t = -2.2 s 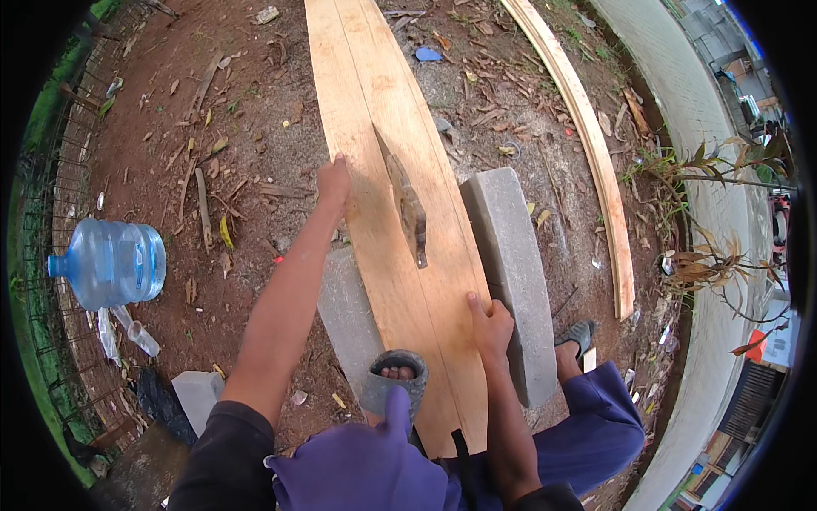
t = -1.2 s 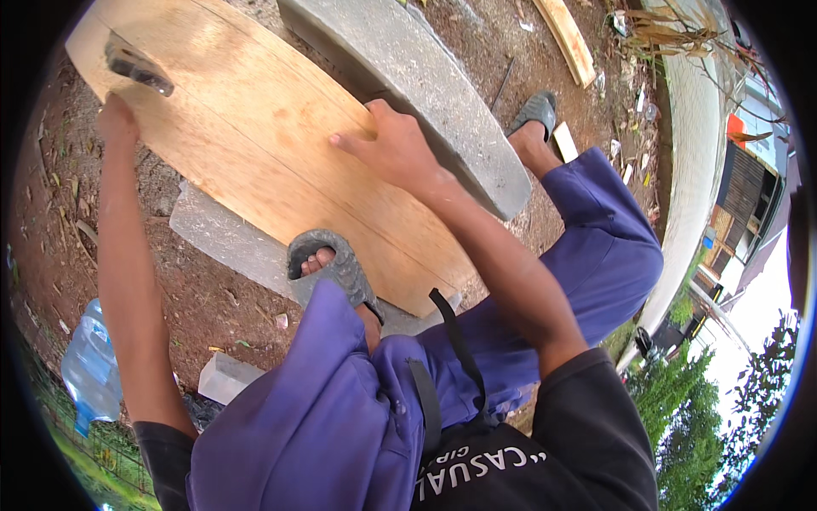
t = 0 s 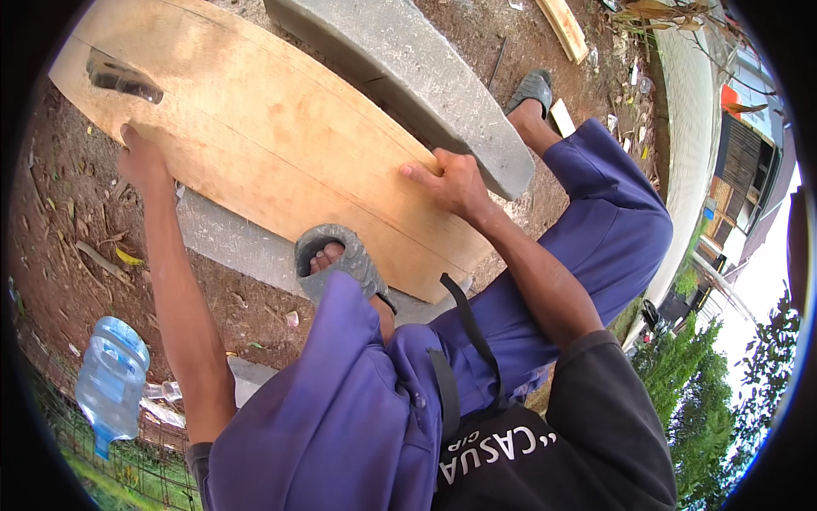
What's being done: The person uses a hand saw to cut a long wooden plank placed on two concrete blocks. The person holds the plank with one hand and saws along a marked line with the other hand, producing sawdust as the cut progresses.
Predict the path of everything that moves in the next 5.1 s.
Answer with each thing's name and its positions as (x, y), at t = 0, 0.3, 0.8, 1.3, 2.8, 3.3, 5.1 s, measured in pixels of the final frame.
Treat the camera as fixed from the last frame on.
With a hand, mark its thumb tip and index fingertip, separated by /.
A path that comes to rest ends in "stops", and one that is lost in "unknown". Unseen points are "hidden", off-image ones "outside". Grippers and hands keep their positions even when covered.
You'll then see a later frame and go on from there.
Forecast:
wide wooden plank: (255, 141) (256, 135) (256, 135) (280, 132) (260, 130) (261, 131) (181, 86)
hand saw with wooden handle: (121, 77) (121, 77) (121, 77) (121, 77) (121, 77) (121, 77) (117, 56)
left hand: (125, 124)/(146, 136) (131, 117)/(146, 135) (166, 133)/(176, 131) (172, 122)/(184, 131) (186, 148)/(160, 176) (186, 154)/(159, 182) (171, 123)/(186, 146)
right hand: (402, 173)/(437, 177) (403, 170)/(437, 175) (412, 169)/(450, 178) (422, 156)/(457, 168) (411, 211)/(446, 169) (411, 213)/(442, 175) (172, 77)/(168, 64)

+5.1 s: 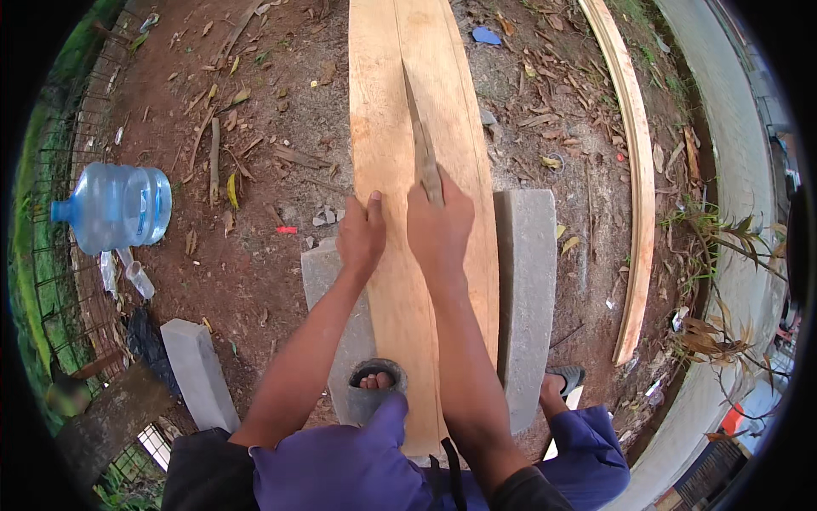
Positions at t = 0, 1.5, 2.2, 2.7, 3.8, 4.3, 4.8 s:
wide wooden plank: (402, 179) (398, 160) (405, 179) (408, 178) (414, 182) stops
hand saw with wooden handle: (423, 141) (417, 115) (429, 234) (431, 239) (438, 243) (441, 246) (436, 251)
right hand: (421, 192)/(422, 173) (421, 170)/(420, 166) (433, 292)/(438, 259) (434, 296)/(445, 259) (438, 301)/(447, 268) (442, 302)/(451, 268) (438, 311)/(446, 278)

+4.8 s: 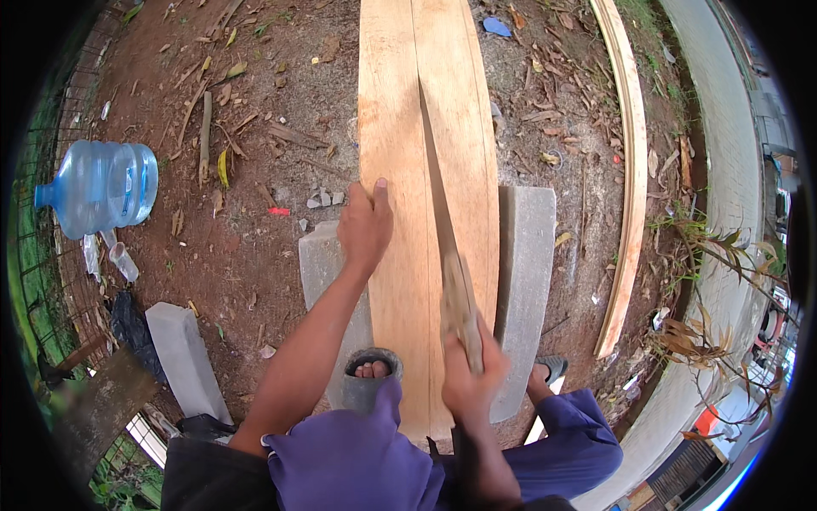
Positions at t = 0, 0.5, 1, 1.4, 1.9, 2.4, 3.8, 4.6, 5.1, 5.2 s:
wide wooden plank: (423, 179) (424, 180) (424, 180) (419, 183) (421, 184) (421, 184) (411, 177) (418, 175) (417, 170) (413, 152)
hand saw with wooden handle: (451, 253) (455, 254) (454, 260) (445, 265) (451, 264) (446, 264) (434, 192) (443, 173) (445, 159) (446, 123)
right hand: (449, 313)/(458, 280) (452, 315)/(459, 282) (449, 313)/(462, 277) (441, 324)/(457, 289) (448, 327)/(462, 291) (442, 326)/(456, 289) (439, 241)/(444, 221) (446, 238)/(448, 213) (440, 224)/(441, 206) (437, 193)/(436, 187)

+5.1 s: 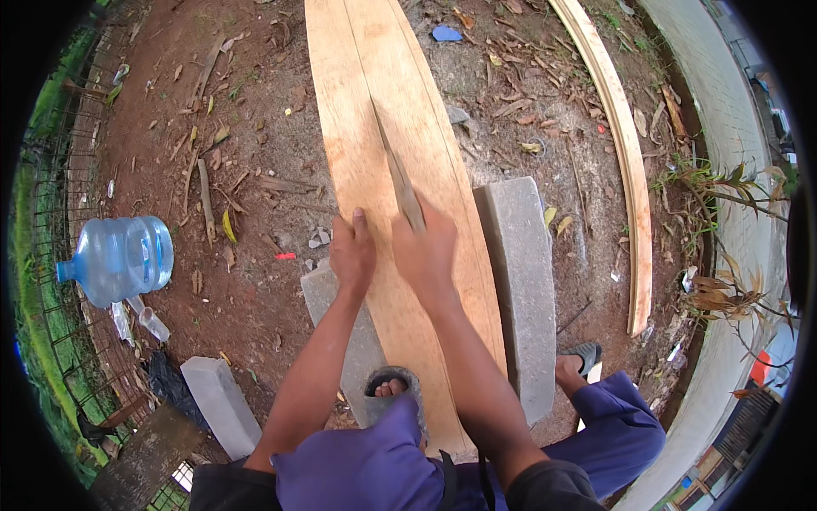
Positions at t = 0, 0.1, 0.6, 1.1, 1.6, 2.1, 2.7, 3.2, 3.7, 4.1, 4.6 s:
wide wooden plank: (389, 192) (382, 176) (378, 193) (387, 199) (388, 197) (393, 209) (389, 203) (394, 212) stops
hand saw with wooden handle: (398, 176) (391, 143) (381, 131) (399, 182) (401, 167) (409, 219) (401, 181) (404, 220) (426, 265) (452, 331) (434, 295)
right hand: (407, 236)/(407, 219) (400, 209)/(399, 203) (384, 166)/(389, 170) (401, 217)/(408, 239) (403, 221)/(410, 239) (416, 273)/(423, 290) (404, 236)/(411, 253) (421, 275)/(427, 291) (437, 323)/(443, 339) (459, 404)/(466, 414) (437, 360)/(445, 374)

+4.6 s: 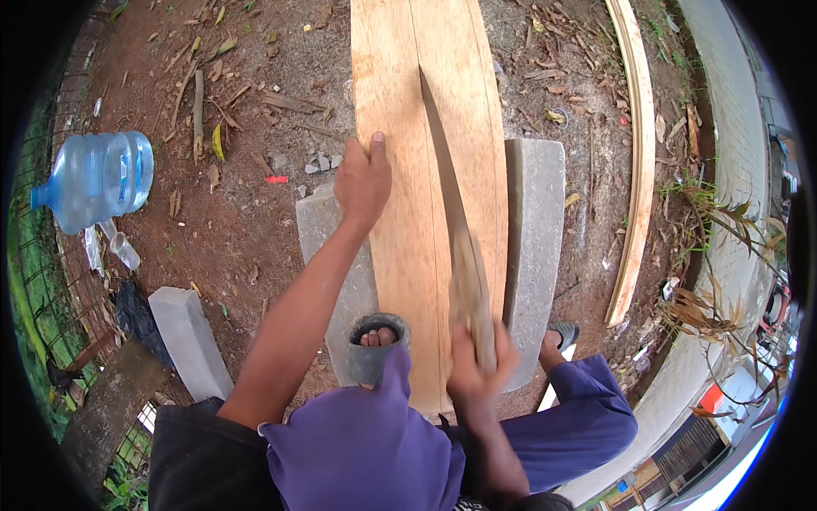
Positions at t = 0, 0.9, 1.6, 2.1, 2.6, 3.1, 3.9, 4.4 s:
wide wooden plank: (428, 147) (424, 146) (420, 152) (424, 149) (425, 148) (430, 153) (422, 161) (424, 165)
hand saw with wooden handle: (463, 243) (447, 132) (447, 132) (452, 125) (450, 127) (453, 164) (457, 265) (451, 228)
right hand: (454, 316)/(460, 334) (445, 200)/(449, 218) (445, 197)/(450, 216) (444, 184)/(448, 205) (445, 192)/(451, 217) (450, 230)/(454, 248) (456, 341)/(461, 353) (449, 291)/(456, 307)

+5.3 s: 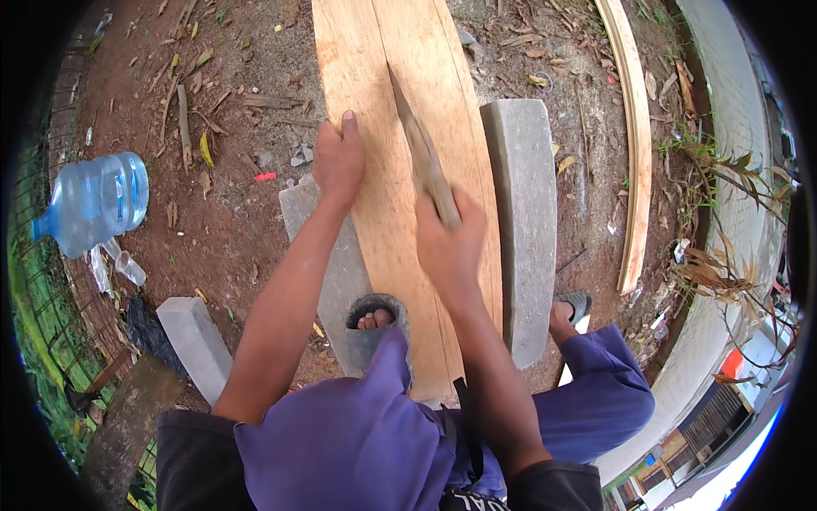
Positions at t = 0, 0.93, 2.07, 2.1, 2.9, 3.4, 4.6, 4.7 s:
wide wooden plank: (402, 141) (402, 154) (393, 162) (398, 158) (401, 161) stops
hand saw with wooden handle: (419, 147) (449, 301) (428, 226) (417, 185) (441, 283) (428, 233) (451, 325) (449, 316)
right hand: (425, 220)/(433, 240) (448, 370)/(456, 377) (465, 376)/(464, 349) (466, 371)/(464, 343) (444, 354)/(453, 360) (431, 302)/(440, 308) (452, 390)/(461, 390) (452, 385)/(461, 388)

